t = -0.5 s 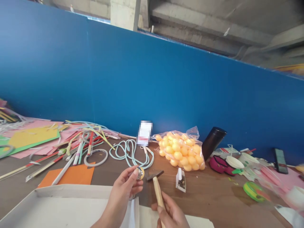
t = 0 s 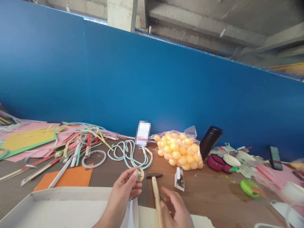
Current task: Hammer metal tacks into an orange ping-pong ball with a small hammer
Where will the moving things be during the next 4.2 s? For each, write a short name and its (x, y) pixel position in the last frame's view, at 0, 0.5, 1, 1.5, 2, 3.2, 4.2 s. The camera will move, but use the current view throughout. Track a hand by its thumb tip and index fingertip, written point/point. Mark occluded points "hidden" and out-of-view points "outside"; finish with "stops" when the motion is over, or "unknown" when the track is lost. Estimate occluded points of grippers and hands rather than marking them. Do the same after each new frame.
small wooden-handled hammer: (157, 196) (158, 209) stops
orange ping-pong ball studded with tacks: (140, 174) (143, 176) (144, 178) (144, 178) (144, 178) (150, 183) (150, 185)
left hand: (140, 171)/(138, 169) (143, 171)/(142, 169) (143, 172)/(142, 171) (142, 172)/(142, 171) (143, 172)/(142, 171) (146, 178)/(150, 181) (148, 179)/(152, 182)
right hand: (164, 202)/(162, 189) (190, 178)/(187, 185) (182, 179)/(178, 177) (181, 179)/(179, 178) (186, 170)/(186, 172) (156, 187)/(154, 189) (156, 187)/(156, 190)

